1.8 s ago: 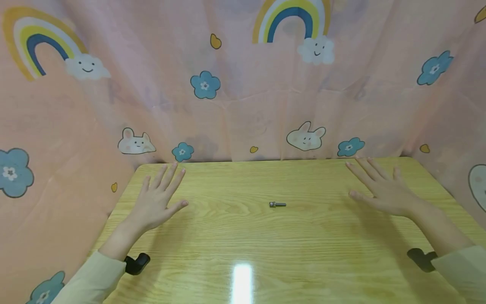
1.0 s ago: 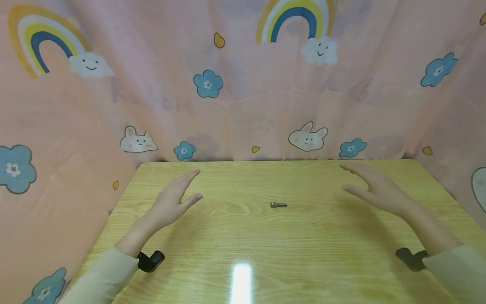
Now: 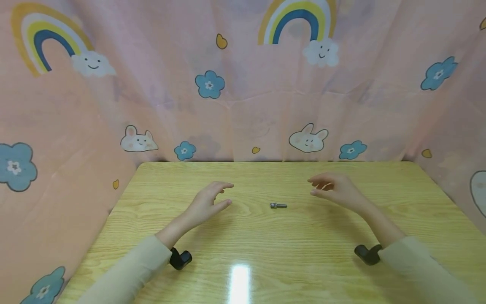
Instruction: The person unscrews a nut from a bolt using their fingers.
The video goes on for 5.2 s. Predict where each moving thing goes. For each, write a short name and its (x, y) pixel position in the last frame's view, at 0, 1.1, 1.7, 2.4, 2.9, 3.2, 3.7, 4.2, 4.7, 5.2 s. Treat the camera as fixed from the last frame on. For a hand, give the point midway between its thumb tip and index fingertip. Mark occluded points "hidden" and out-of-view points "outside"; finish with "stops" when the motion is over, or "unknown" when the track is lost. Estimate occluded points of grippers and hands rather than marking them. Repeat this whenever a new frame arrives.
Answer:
silver metal bolt: (279, 205) (279, 205) (279, 205) (279, 205) (276, 205) (276, 205) (276, 205) (280, 202) (278, 196) (276, 194)
small silver hex nut: (275, 205) (275, 205) (275, 205) (275, 205) (276, 205) (276, 205) (276, 205) (280, 202) (279, 196) (277, 194)
left hand: (240, 192) (264, 202) (277, 200) (282, 203) (282, 205) (281, 205) (281, 204) (285, 202) (285, 194) (282, 194)
right hand: (315, 185) (294, 196) (286, 199) (283, 203) (283, 205) (283, 205) (283, 206) (287, 203) (285, 193) (283, 191)

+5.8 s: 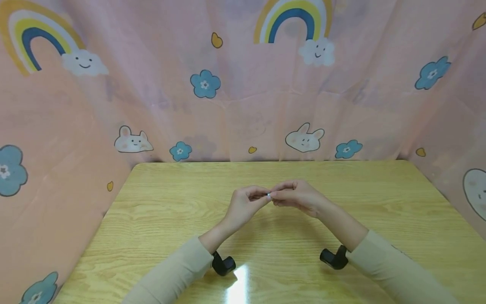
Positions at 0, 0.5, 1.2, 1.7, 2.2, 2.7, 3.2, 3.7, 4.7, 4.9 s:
small silver hex nut: (271, 195) (270, 195) (268, 196) (267, 197) (265, 199) stops
left hand: (278, 195) (276, 194) (274, 195) (272, 198) (271, 199) stops
right hand: (277, 193) (278, 192) (274, 193) (275, 195) (273, 194) (273, 196) (271, 198) (271, 196) (271, 199) (270, 201)

